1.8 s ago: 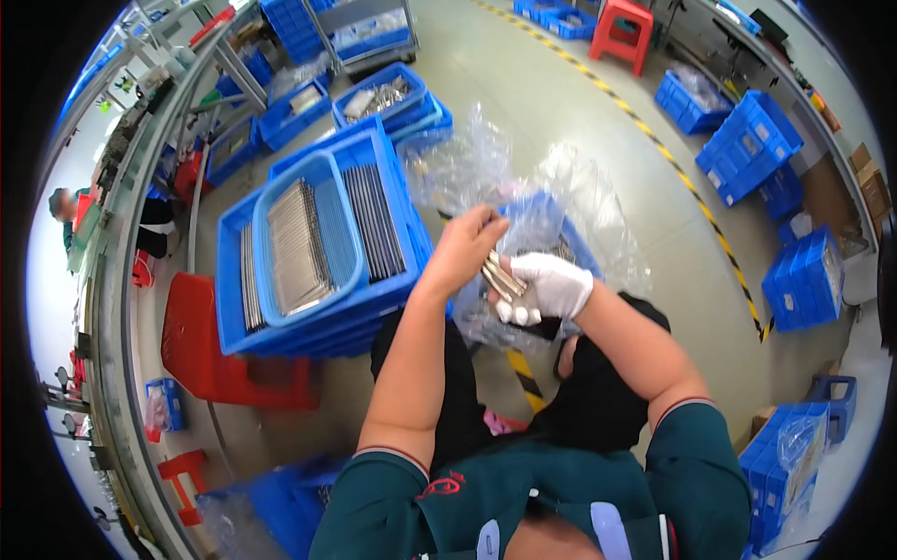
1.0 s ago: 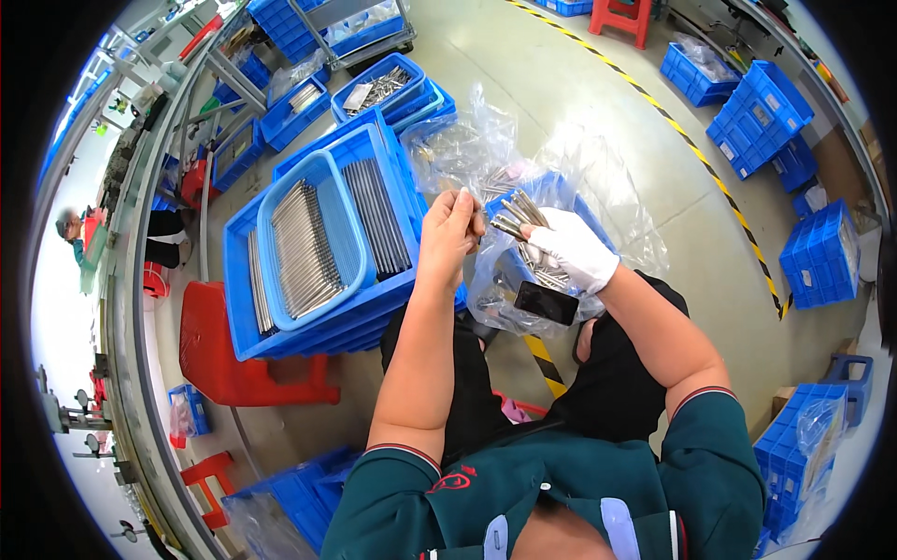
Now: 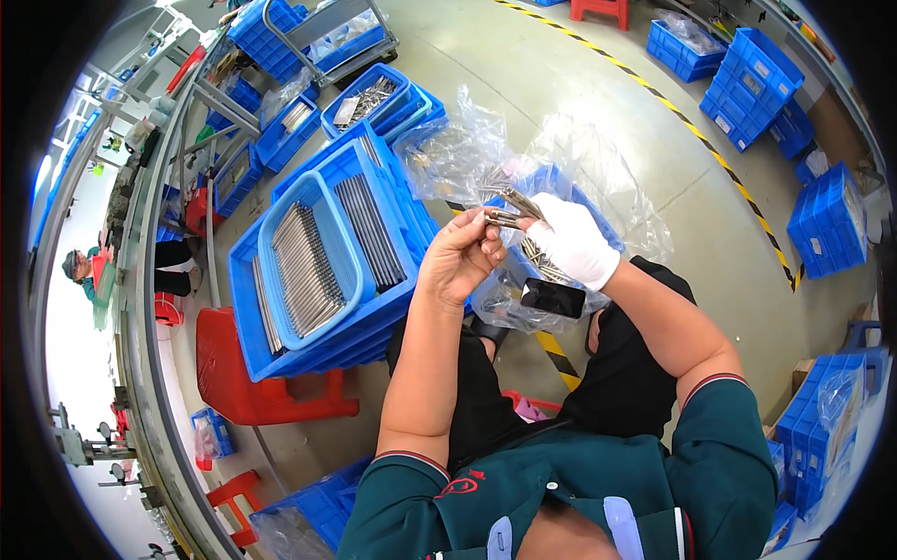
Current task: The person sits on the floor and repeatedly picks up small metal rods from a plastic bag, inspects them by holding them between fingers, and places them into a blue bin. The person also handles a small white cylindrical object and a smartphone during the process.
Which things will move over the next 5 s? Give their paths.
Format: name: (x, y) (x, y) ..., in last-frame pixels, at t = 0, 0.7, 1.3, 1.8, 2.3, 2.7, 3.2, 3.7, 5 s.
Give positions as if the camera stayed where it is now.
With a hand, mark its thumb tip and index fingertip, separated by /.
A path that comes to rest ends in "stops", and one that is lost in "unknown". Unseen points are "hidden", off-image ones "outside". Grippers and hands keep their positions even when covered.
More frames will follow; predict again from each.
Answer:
left hand: (477, 217)/(492, 212) (480, 219)/(488, 214) (483, 213)/(495, 215) (483, 220)/(483, 228) (478, 223)/(484, 215) (480, 218)/(486, 224) (489, 225)/(491, 218) (486, 216)/(498, 218) (474, 212)/(486, 218)

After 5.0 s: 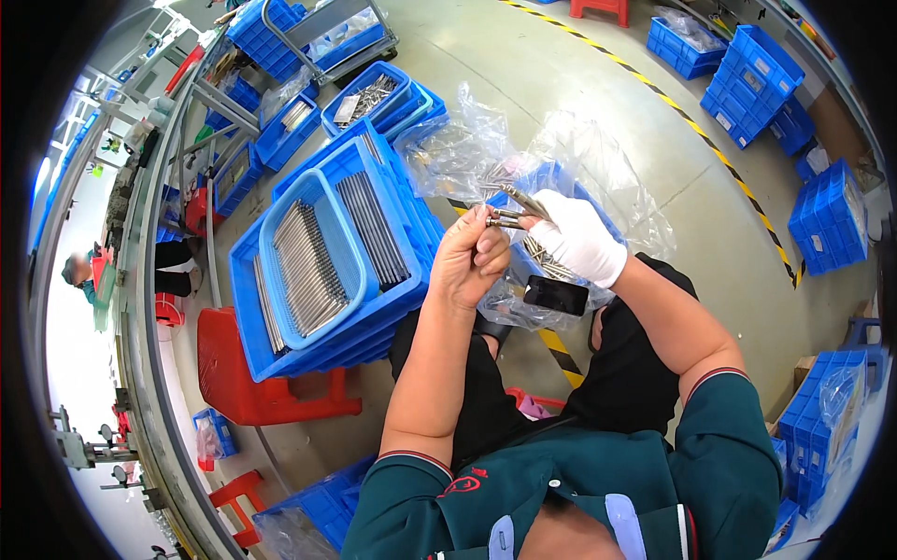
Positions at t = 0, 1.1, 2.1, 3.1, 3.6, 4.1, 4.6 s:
bunch of metal rods: (519, 211) (525, 212) (518, 217) (513, 219) (516, 218) (513, 232) (515, 238)
left hand: (478, 208)/(490, 215) (490, 212)/(504, 218) (480, 206)/(488, 211) (479, 212)/(490, 215) (495, 215)/(497, 212) (480, 213)/(488, 217) (488, 228)/(490, 225)
right hand: (531, 225)/(531, 217) (531, 225)/(542, 220) (528, 230)/(536, 224) (522, 230)/(534, 227) (524, 228)/(533, 224) (519, 241)/(530, 254) (522, 247)/(527, 260)

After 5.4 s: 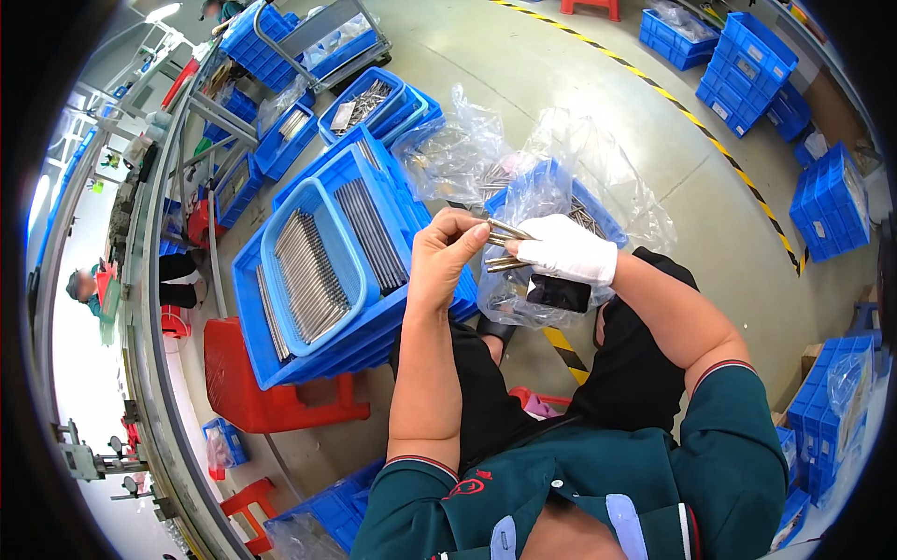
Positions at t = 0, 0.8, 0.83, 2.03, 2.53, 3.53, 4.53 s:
bunch of metal rods: (507, 242) (509, 240) (509, 240) (511, 238) (510, 238) (522, 244) (537, 250)
left hand: (485, 230)/(484, 229) (487, 228)/(488, 224) (486, 229)/(488, 223) (483, 219)/(492, 219) (488, 222)/(484, 226) (492, 225)/(502, 230) (509, 240)/(505, 254)
right hand: (510, 250)/(525, 259) (512, 244)/(520, 260) (511, 244)/(518, 258) (514, 239)/(519, 255) (512, 241)/(525, 256) (522, 244)/(524, 255) (530, 252)/(542, 269)

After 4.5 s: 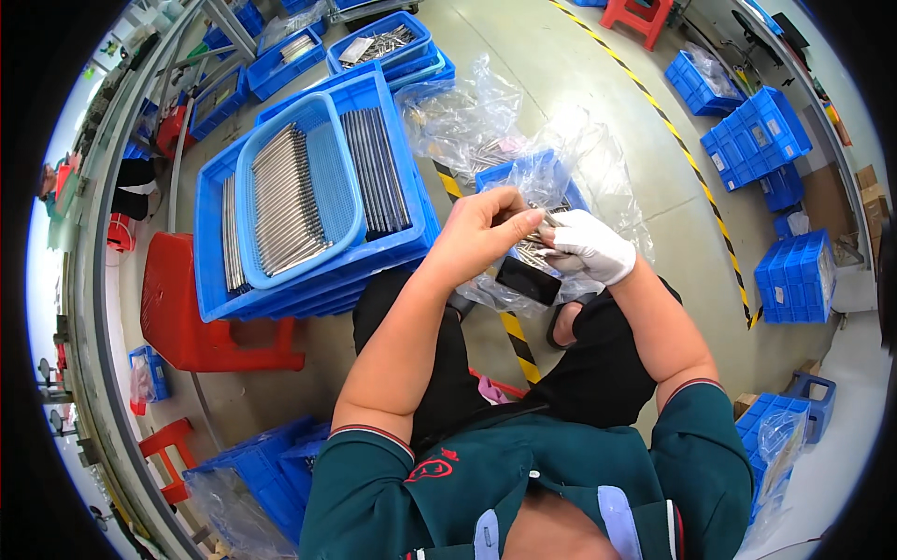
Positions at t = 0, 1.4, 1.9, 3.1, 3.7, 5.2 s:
bunch of metal rods: (549, 231) (538, 224) (538, 223) (545, 193) (556, 182) (559, 194)
small bundle of metal rods: hidden hidden hidden (525, 203) (320, 161) (292, 181)
left hand: (532, 213)/(519, 227) (521, 204)/(511, 218) (518, 198)/(517, 216) (535, 197)/(536, 206) (291, 155)/(299, 166) (305, 166)/(288, 174)
right hand: (544, 231)/(548, 251) (542, 229)/(540, 244) (543, 227)/(543, 246) (545, 203)/(537, 206) (551, 194)/(547, 215) (553, 207)/(551, 227)

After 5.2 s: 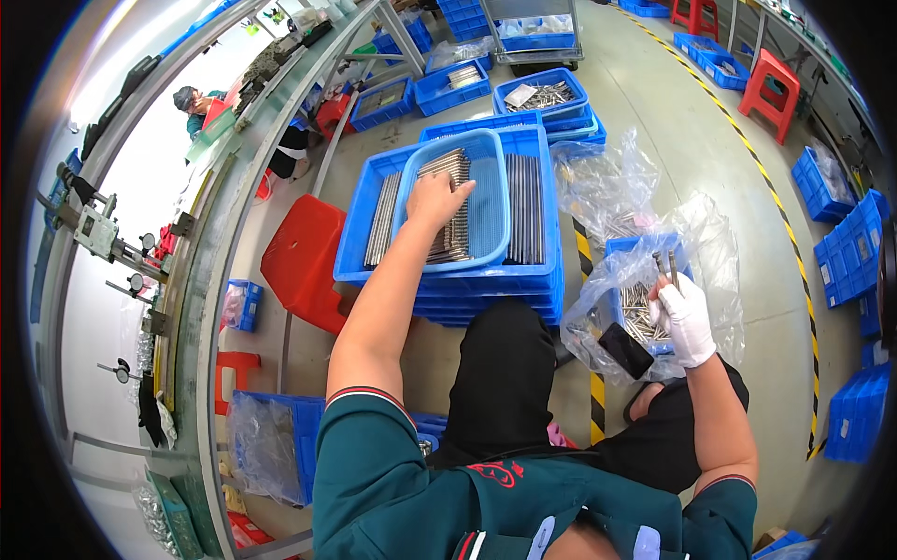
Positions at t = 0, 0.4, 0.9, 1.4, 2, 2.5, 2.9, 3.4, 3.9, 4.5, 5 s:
bunch of metal rods: (667, 269) (663, 268) (663, 270) (660, 269) (648, 269) (650, 283) (655, 281) (656, 278) (699, 285) (656, 287) (647, 281)
left hand: (463, 188)/(446, 189) (452, 192)/(438, 193) (455, 194)/(442, 194) (440, 200)/(437, 196) (621, 243)/(613, 260) (641, 263)/(631, 284) (637, 280)/(636, 279) (645, 291)/(644, 279) (604, 253)/(598, 275) (616, 256)/(642, 274) (630, 262)/(641, 276)
right hand: (660, 279)/(654, 297) (656, 283)/(651, 296) (659, 277)/(653, 295) (655, 278)/(649, 296) (648, 283)/(640, 291) (657, 297)/(664, 298) (651, 289)/(650, 307) (660, 285)/(656, 307) (680, 302)/(672, 307) (655, 298)/(655, 302) (648, 290)/(651, 296)

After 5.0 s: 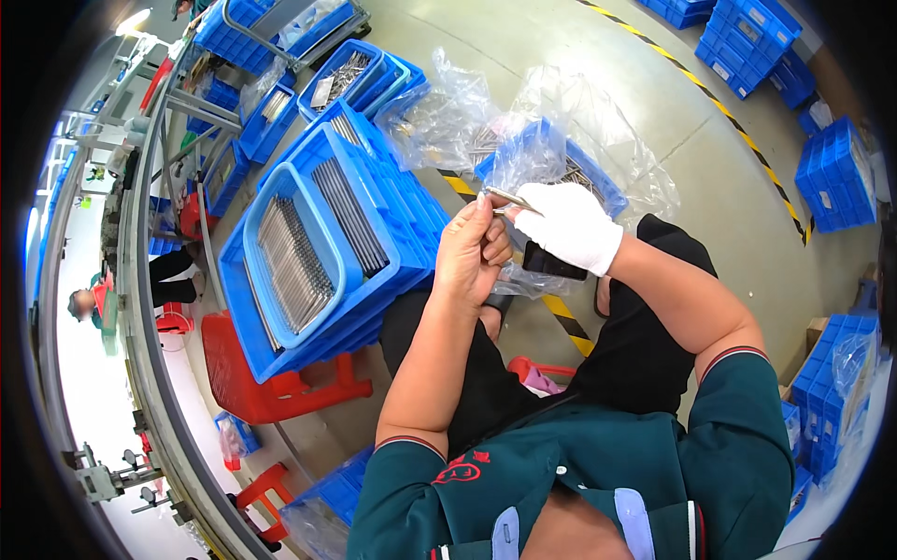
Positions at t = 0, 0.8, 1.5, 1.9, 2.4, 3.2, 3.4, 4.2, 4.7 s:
bunch of metal rods: (510, 204) (515, 197) (517, 201) (518, 202) (515, 200) (508, 224) (508, 226) (512, 226) (509, 178)
left hand: (478, 198)/(501, 202) (474, 201)/(492, 194) (476, 207)/(491, 201) (479, 205)/(504, 200) (496, 209)/(498, 200) (472, 199)/(488, 198) (476, 203)/(493, 202) (469, 200)/(478, 197) (454, 195)/(470, 201)
right hand: (515, 215)/(527, 214) (520, 209)/(522, 208) (520, 213)/(520, 213) (518, 213)/(519, 210) (515, 214)/(516, 214) (516, 231)/(529, 243) (515, 233)/(530, 244) (515, 231)/(531, 240) (514, 188)/(521, 199)

